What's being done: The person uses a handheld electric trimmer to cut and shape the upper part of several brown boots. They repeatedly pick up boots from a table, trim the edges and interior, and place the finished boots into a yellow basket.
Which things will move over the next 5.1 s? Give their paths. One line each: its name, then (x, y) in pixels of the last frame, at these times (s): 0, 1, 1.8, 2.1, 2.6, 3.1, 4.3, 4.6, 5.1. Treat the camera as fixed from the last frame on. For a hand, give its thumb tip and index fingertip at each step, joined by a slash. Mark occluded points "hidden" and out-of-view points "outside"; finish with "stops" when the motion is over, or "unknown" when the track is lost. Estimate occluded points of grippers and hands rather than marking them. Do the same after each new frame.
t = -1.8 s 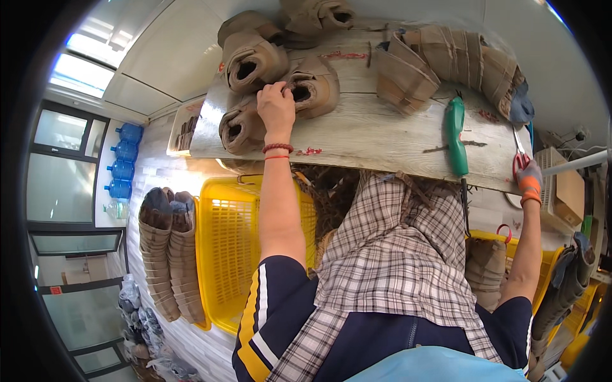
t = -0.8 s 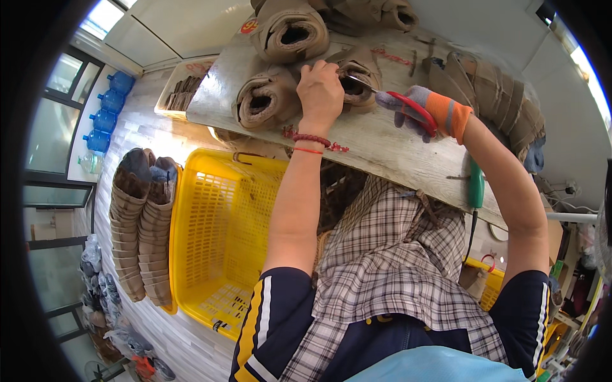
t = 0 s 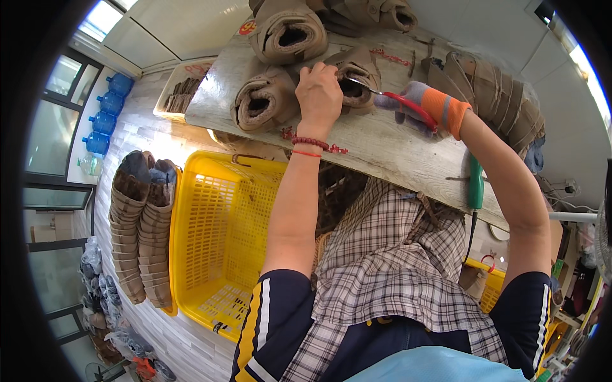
red-handled scissors: (397, 102) (398, 100) (508, 207) (505, 200) (516, 209) stops
green electric trimmer: (475, 179) (475, 179) (475, 179) (475, 179) (485, 165) (494, 186) (506, 255) (506, 257) (508, 251)
brown boot upper: (446, 78) (446, 78) (446, 78) (446, 78) (442, 101) (408, 108) (418, 150) (435, 155) (458, 153)
left hand: (334, 77)/(335, 71) (333, 79)/(334, 72) (428, 123)/(435, 103) (444, 119)/(454, 98) (426, 110)/(423, 110) (378, 102)/(381, 86) (377, 127)/(395, 123) (399, 146)/(411, 126) (424, 180)/(432, 145)
right hand: (375, 101)/(407, 121) (379, 105)/(414, 125) (503, 213)/(512, 209) (504, 208)/(510, 202) (457, 169)/(477, 164) (474, 177)/(474, 186) (460, 242)/(484, 230) (458, 243)/(480, 230) (461, 241)/(472, 225)

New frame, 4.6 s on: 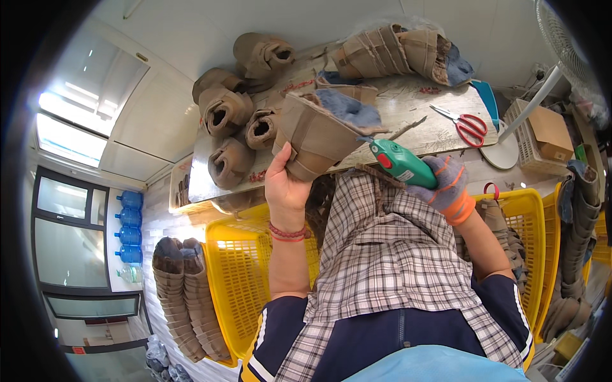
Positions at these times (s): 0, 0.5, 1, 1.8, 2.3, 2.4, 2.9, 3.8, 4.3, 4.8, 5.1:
red-handled scissors: (463, 124) (463, 124) (463, 124) (463, 124) (463, 124) (463, 124) (463, 124) (463, 124) (454, 121) (416, 146) (364, 162)
green electric trimmer: (403, 163) (395, 156) (402, 143) (424, 138) (435, 138) (430, 149) (415, 165) (376, 118) stops
brown boot upper: (320, 134) (322, 120) (322, 106) (355, 115) (344, 142) (335, 142) (309, 153) (327, 168) stops
left hand: (285, 146)/(294, 126) (316, 156)/(305, 129) (337, 161)/(340, 149) (347, 178)/(359, 159) (318, 178)/(318, 159) (289, 170)/(294, 154) (250, 173)/(268, 185) (257, 159)/(269, 173) (258, 157)/(276, 161) (255, 156)/(274, 153) (266, 152)/(285, 151)
right hand: (406, 190)/(422, 165) (398, 185)/(410, 166) (404, 167)/(412, 157) (428, 151)/(423, 157) (439, 151)/(436, 158) (438, 163)/(436, 168) (428, 182)/(429, 185) (434, 124)/(435, 120) (467, 130)/(470, 118) (417, 157)/(429, 136) (365, 183)/(384, 168)

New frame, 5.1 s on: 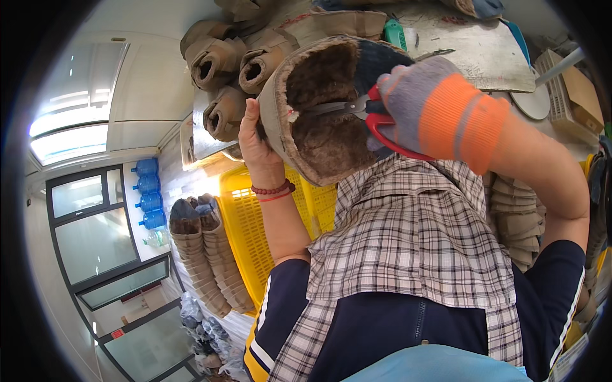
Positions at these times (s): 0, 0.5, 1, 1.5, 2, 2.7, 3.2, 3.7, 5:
red-handled scissors: (368, 109) (361, 119) (385, 89) (510, 69) (505, 53) (510, 50) stops
green electric trimmer: (395, 36) (395, 36) (395, 36) (395, 36) (395, 36) (395, 36) (393, 29) (446, 57) (457, 99)
brown boot upper: (330, 110) (326, 111) (321, 113) (159, 163) (201, 116) (203, 115) (198, 114) (203, 119) (203, 119)
brown boot upper: (349, 24) (349, 24) (349, 24) (349, 24) (349, 24) (349, 24) (349, 24) (347, 21) (308, 67)
left hand: (244, 101)/(268, 95) (256, 92)/(277, 101) (247, 102)/(267, 101) (161, 163)/(162, 180) (210, 115)/(198, 122) (217, 125)/(193, 101) (213, 95)/(201, 88) (338, 30)/(342, 30) (265, 91)/(267, 80)
right hand: (380, 129)/(406, 107) (371, 128)/(392, 108) (409, 124)/(414, 75) (509, 72)/(523, 70) (508, 60)/(521, 59) (452, 56)/(463, 42) (410, 68)/(422, 38) (443, 83)/(452, 79) (457, 121)/(473, 90)

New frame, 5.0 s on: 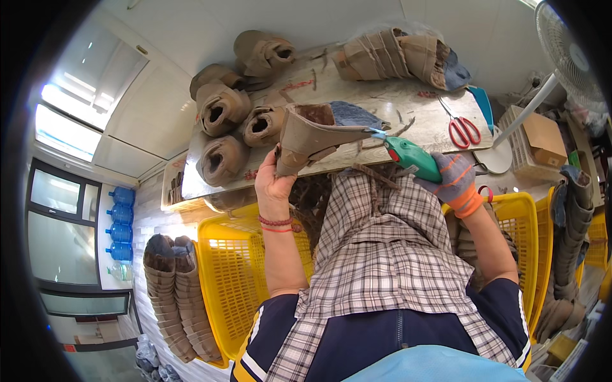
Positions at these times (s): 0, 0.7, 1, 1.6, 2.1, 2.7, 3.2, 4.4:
green electric trimmer: (413, 159) (409, 156) (405, 155) (400, 154) (404, 143) (409, 136) (419, 134) (414, 156)
brown boot upper: (316, 137) (334, 134) (338, 127) (333, 115) (336, 107) (344, 118) (350, 123) (266, 114)
left hand: (275, 149)/(279, 140) (293, 145)/(302, 136) (301, 141)/(313, 127) (328, 144)/(323, 126) (351, 154)/(348, 144) (354, 168)/(351, 159) (360, 170)/(360, 160) (275, 127)/(257, 127)
right hand: (419, 181)/(432, 157) (409, 187)/(422, 157) (402, 187)/(414, 163) (394, 183)/(408, 164) (396, 171)/(408, 160) (401, 163)/(407, 159) (410, 157)/(411, 160) (425, 177)/(430, 177)

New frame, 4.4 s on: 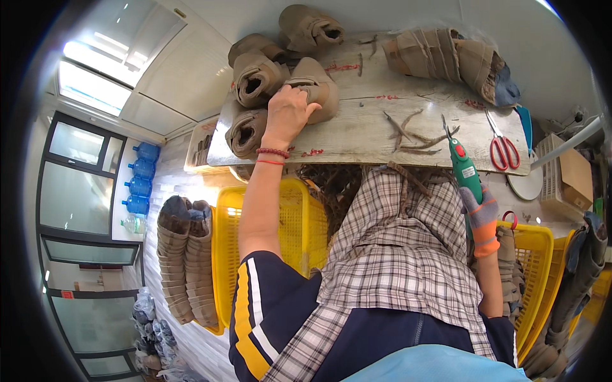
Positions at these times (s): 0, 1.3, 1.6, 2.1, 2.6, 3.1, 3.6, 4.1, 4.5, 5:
green electric trimmer: (464, 171) (469, 172) (473, 170) (480, 174) (475, 167) (455, 157) (449, 173) (448, 176) (448, 170) (443, 160)
brown boot upper: (312, 91) (308, 79) (314, 71) (311, 78) stops
brown boot upper: (404, 54) (404, 54) (404, 54) (419, 59) (391, 66) (339, 103) (349, 124) (366, 127) (381, 122) (385, 105)
left hand: (320, 106)/(301, 103) (314, 74)/(293, 56) (322, 70)/(300, 46) (412, 58)/(404, 55) (375, 64)/(370, 53) (288, 101)/(301, 93) (301, 114)/(317, 109) (324, 113)/(340, 111) (340, 117)/(357, 106) (369, 137)/(365, 102)
right hand: (462, 189)/(467, 190) (469, 185)/(471, 192) (471, 185)/(473, 191) (475, 187)/(478, 193) (472, 180)/(475, 185) (452, 183)/(472, 167) (450, 201)/(469, 175) (447, 200)/(467, 180) (443, 197)/(463, 175) (439, 191)/(455, 170)

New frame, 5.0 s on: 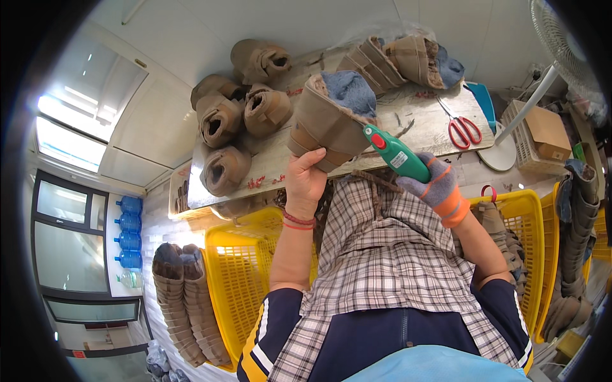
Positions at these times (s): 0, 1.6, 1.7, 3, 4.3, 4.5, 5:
green electric trimmer: (396, 155) (452, 139) (451, 140) (420, 149) (419, 148) (424, 143) (440, 144)
brown boot upper: (330, 119) (348, 144) (346, 142) (327, 165) (263, 99) stops
brown boot upper: (361, 63) (361, 63) (361, 63) (361, 63) (361, 63) (361, 63) (357, 77)
left hand: (322, 152)/(313, 121) (291, 171)/(296, 156) (289, 171)/(294, 157) (323, 190)/(324, 177) (267, 110)/(249, 81) (318, 94)/(309, 88) (344, 81)/(338, 77)
right hand: (398, 184)/(411, 160) (449, 161)/(450, 157) (448, 163)/(449, 158) (418, 162)/(426, 162) (416, 158)/(426, 154) (421, 158)/(429, 156) (437, 162)/(441, 161)

